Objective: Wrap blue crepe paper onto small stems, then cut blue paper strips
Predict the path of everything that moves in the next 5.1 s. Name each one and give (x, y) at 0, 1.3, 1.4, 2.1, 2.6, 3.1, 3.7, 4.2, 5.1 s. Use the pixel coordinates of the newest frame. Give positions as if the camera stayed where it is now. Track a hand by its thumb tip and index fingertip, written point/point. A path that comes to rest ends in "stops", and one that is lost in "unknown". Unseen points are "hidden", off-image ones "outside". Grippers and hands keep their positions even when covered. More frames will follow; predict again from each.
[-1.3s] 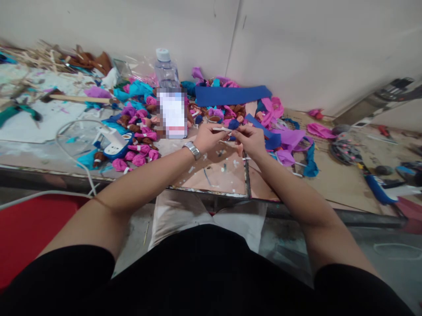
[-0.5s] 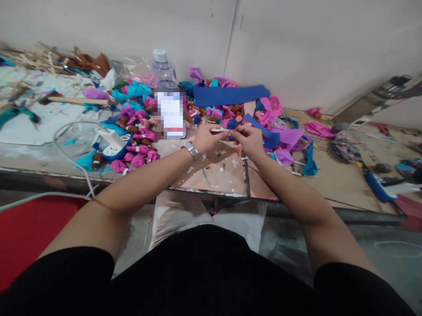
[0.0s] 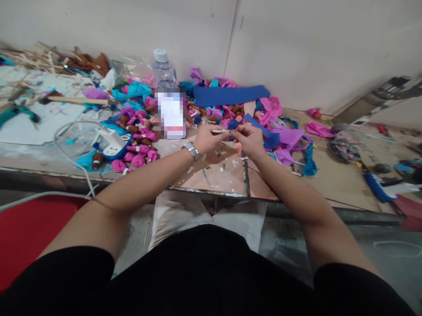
right hand: (230, 130)/(233, 134) (229, 130)/(234, 135) (229, 131)/(233, 136) (227, 133)/(234, 137) (229, 132)/(234, 136) (229, 131)/(234, 136) (231, 131)/(233, 132) (230, 131)/(233, 132) (224, 141)/(230, 125)

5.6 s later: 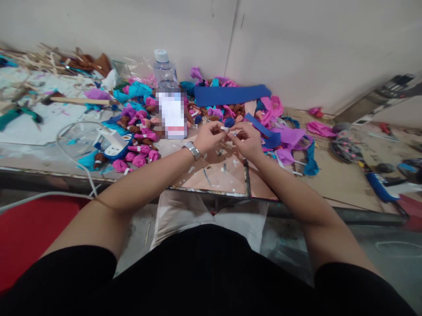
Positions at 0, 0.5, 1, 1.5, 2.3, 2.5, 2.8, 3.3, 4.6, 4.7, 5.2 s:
right hand: (227, 134)/(229, 132) (230, 131)/(230, 131) (231, 132)/(235, 128) (235, 128)/(240, 128) (233, 130)/(233, 129) stops

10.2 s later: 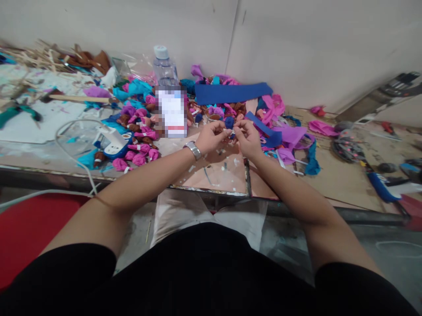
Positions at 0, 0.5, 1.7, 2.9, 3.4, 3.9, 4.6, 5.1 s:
right hand: (235, 128)/(235, 128) (236, 127)/(235, 130) (236, 125)/(236, 127) (230, 131)/(231, 128) (231, 130)/(232, 127) (234, 129)/(232, 127) (231, 132)/(229, 126) (228, 134)/(229, 126)

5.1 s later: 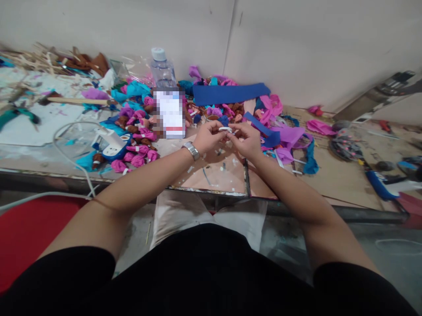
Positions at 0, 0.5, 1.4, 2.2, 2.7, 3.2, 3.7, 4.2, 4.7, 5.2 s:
left hand: (231, 133)/(224, 132) (231, 133)/(224, 130) (234, 136)/(225, 131) (230, 127)/(223, 127) (229, 130)/(228, 119) (232, 136)/(226, 124) (229, 131)/(228, 119) (230, 131)/(228, 119) stops
right hand: (227, 134)/(227, 126) (230, 131)/(226, 127) (230, 131)/(229, 129) (232, 133)/(231, 130) (231, 132)/(233, 133) (232, 130)/(235, 133) (232, 131)/(232, 130) (230, 133)/(231, 132) (229, 135)/(231, 135) (229, 134)/(227, 129)

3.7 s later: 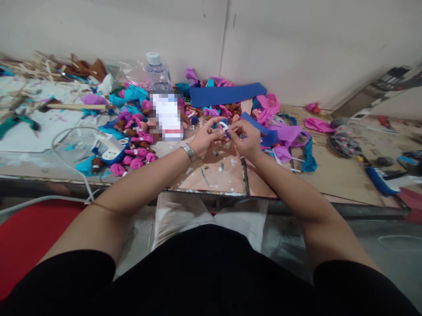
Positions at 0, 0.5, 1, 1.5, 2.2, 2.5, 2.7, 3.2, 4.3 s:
left hand: (226, 131)/(224, 120) (227, 132)/(225, 119) (227, 132)/(226, 118) (229, 136)/(227, 121) (226, 134)/(224, 123) (227, 135)/(226, 122) (228, 135)/(225, 123) (228, 134)/(224, 132) (227, 132)/(224, 132)

